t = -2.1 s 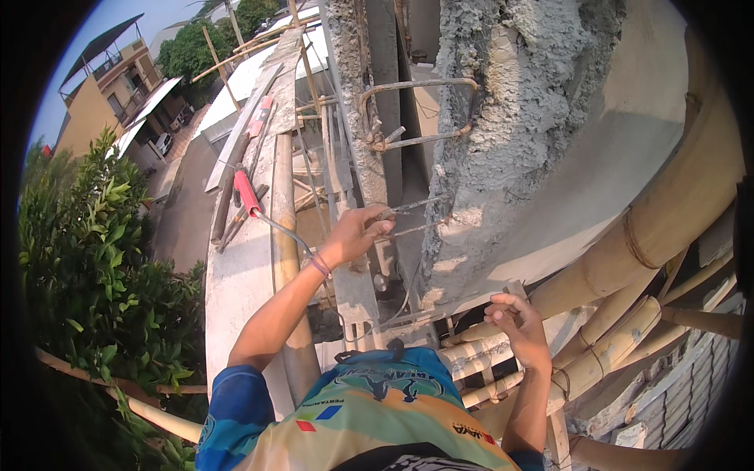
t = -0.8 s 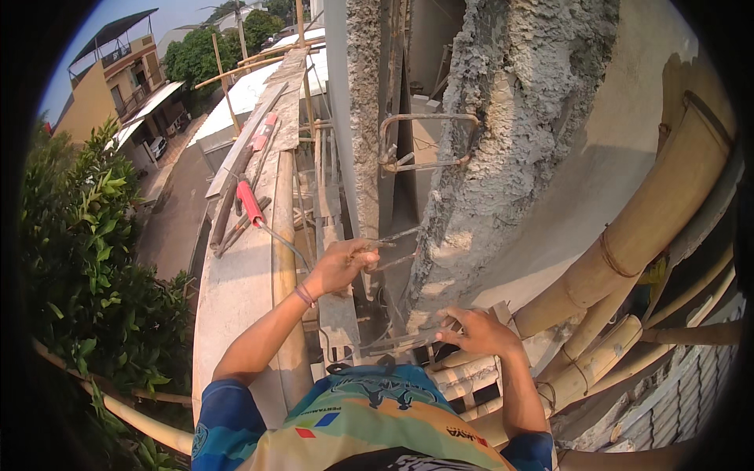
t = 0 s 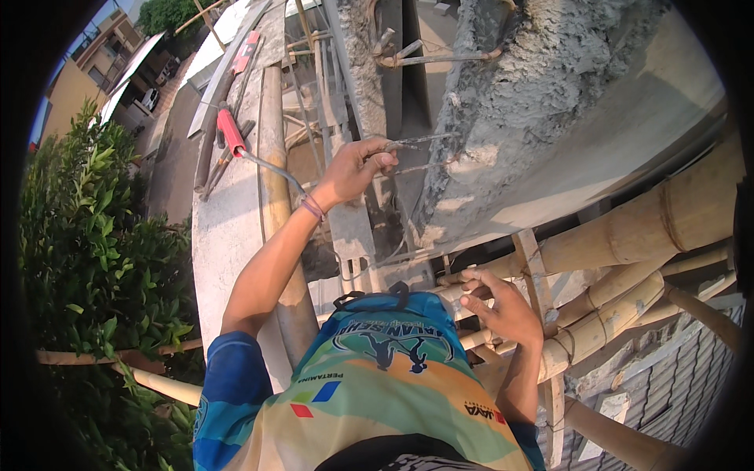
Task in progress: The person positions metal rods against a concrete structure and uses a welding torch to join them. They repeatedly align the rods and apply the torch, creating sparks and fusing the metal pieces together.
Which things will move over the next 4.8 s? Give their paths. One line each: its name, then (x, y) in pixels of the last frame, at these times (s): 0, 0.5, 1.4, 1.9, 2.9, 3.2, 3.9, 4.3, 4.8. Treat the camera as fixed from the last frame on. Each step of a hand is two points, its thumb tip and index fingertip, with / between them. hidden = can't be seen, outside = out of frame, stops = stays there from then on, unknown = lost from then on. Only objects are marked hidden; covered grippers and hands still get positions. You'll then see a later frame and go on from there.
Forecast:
left hand: (392, 157)/(392, 159) (390, 159)/(391, 159) (387, 160)/(387, 160) (392, 159)/(390, 160) (395, 161)/(397, 159) (395, 160)/(400, 153) (395, 163)/(404, 153) (402, 161)/(406, 153) (399, 161)/(401, 149)
right hand: (461, 302)/(468, 273) (464, 301)/(470, 274) (482, 307)/(489, 282) (490, 309)/(497, 286) (486, 304)/(492, 279) (483, 304)/(490, 281) (480, 292)/(487, 272) stops

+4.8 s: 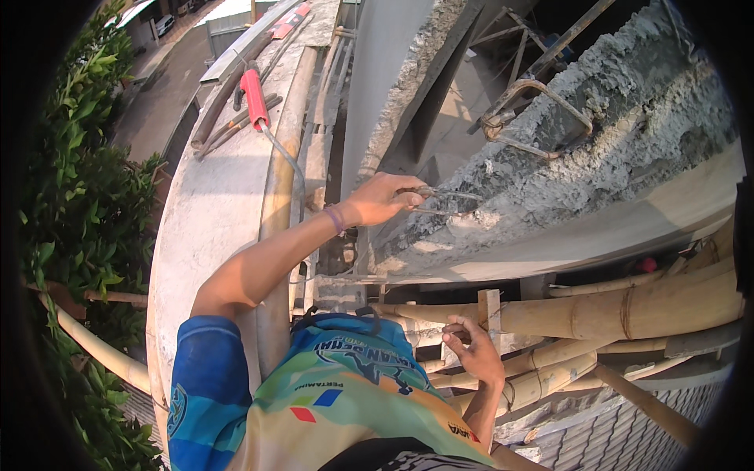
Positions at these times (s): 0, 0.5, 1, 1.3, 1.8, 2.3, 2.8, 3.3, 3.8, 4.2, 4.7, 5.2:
rectangular rebar loop: (445, 203) (446, 203) (444, 202) (443, 202) (442, 199) (442, 198) (438, 198) (436, 196) (438, 197) (438, 196) (460, 245) (481, 236)
left hand: (417, 200)/(419, 188) (417, 200)/(423, 191) (420, 197)/(419, 191) (418, 197)/(415, 191) (417, 195)/(413, 190) (416, 190)/(416, 188) (413, 193)/(413, 187) (409, 190)/(409, 187) (411, 191)/(410, 188) (411, 191)/(412, 187) (425, 284)/(429, 265) (414, 185)/(408, 178)
right hand: (445, 337)/(452, 320) (443, 337)/(449, 319) (444, 340)/(452, 322) (444, 342)/(452, 326) (443, 342)/(452, 324) (443, 335)/(449, 315) (442, 336)/(449, 318) (440, 339)/(448, 319) (444, 341)/(451, 324) (442, 340)/(450, 323) (449, 266)/(433, 268) (465, 268)/(477, 275)

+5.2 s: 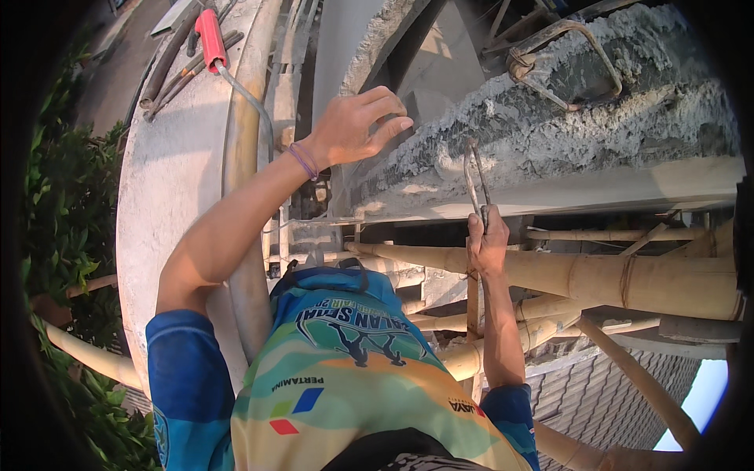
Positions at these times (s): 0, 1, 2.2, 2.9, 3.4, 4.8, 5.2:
rectangular rebar loop: (477, 184) (475, 183) (475, 173) (470, 179) (461, 191) (472, 172) (480, 172)
left hand: (403, 125)/(395, 116) (405, 118)/(394, 114) (400, 109)/(391, 108) (400, 105)/(389, 106) stops
right hand: (461, 219)/(472, 225) (466, 201)/(481, 214) (465, 204)/(482, 208) (467, 202)/(482, 210) (464, 226)/(478, 223) (472, 198)/(483, 206) (480, 201)/(492, 206)

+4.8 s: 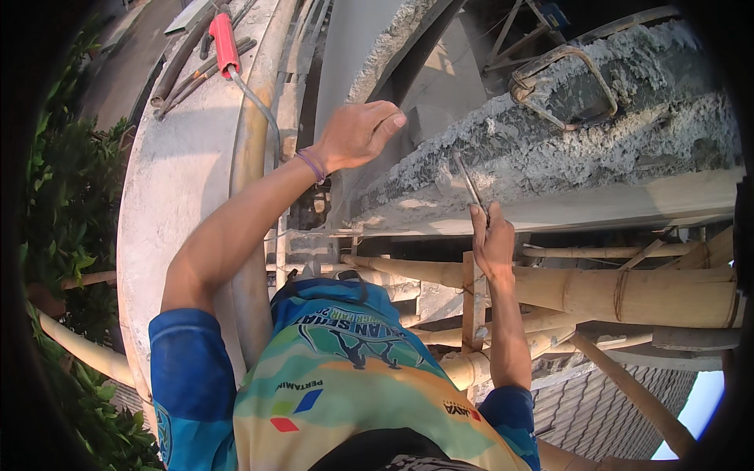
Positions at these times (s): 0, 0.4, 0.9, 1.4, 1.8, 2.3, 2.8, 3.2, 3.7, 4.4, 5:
rectangular rebar loop: (471, 188) (480, 188) (484, 185) (460, 221) (475, 178) (458, 189) (474, 174) (471, 181) (478, 179) (457, 193) (462, 188)
right hand: (471, 213)/(481, 222) (479, 216)/(490, 221) (473, 215)/(487, 223) (466, 222)/(480, 219) (468, 201)/(481, 207) (464, 211)/(477, 210) (472, 195)/(483, 206) (475, 203)/(485, 209) (467, 205)/(478, 211) (457, 217)/(472, 221) (460, 209)/(475, 216)

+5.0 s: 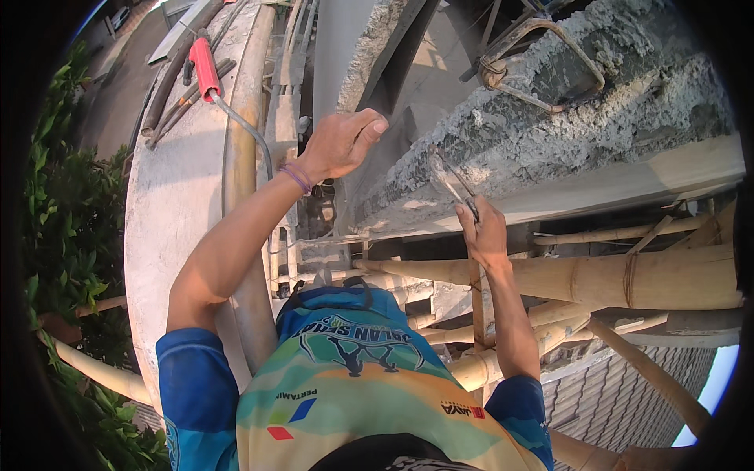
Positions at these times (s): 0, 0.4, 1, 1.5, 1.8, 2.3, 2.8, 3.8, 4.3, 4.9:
rectangular rebar loop: (456, 185) (439, 190) (449, 183) (471, 163) (472, 158) (453, 188) (458, 178) (351, 97) hidden hidden
left hand: (382, 122)/(377, 129) (380, 122)/(378, 125) (382, 122)/(375, 128) (383, 122)/(377, 129) (383, 122)/(379, 126) (381, 121)/(377, 127) (383, 121)/(378, 128) (379, 135)/(362, 122) (391, 150)/(397, 135) (377, 179)/(376, 177)
right hand: (455, 207)/(473, 212) (449, 221)/(467, 217) (460, 205)/(473, 207) (459, 195)/(474, 205) (461, 194)/(470, 201) (458, 206)/(468, 206) (457, 199)/(471, 208) (340, 80)/(356, 70) (206, 54)/(230, 40) (234, 11)/(238, 2)

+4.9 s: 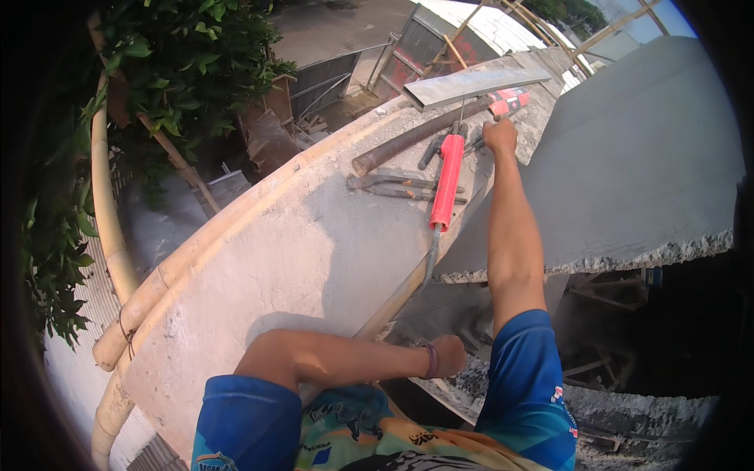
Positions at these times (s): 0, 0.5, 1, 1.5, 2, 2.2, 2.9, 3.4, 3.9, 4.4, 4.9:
rectangular rebar loop: hidden hidden hidden hidden hidden hidden hidden hidden hidden (373, 443) (317, 248)
red welding electrode holder: (448, 174) (448, 174) (448, 174) (448, 174) (448, 174) (448, 174) (448, 174) (449, 173) (570, 455) outside (437, 447)
left hand: (448, 364)/(448, 361) (446, 362)/(441, 361) (450, 359)/(447, 356) (450, 357)/(447, 353) (450, 357)/(449, 353) (451, 356)/(451, 351) (451, 353)/(448, 349) (462, 343)/(464, 341) (448, 341)/(464, 338) (350, 417)/(366, 405) (298, 236)/(288, 230)
right hand: (489, 124)/(496, 118) (486, 114)/(489, 110) (484, 102)/(491, 106) (474, 100)/(485, 105) (489, 113)/(485, 110) (487, 113)/(482, 108) (478, 96)/(477, 86) (437, 154)/(460, 162) (522, 355)/(594, 294) (482, 450)/(533, 419) (424, 413)/(465, 382)

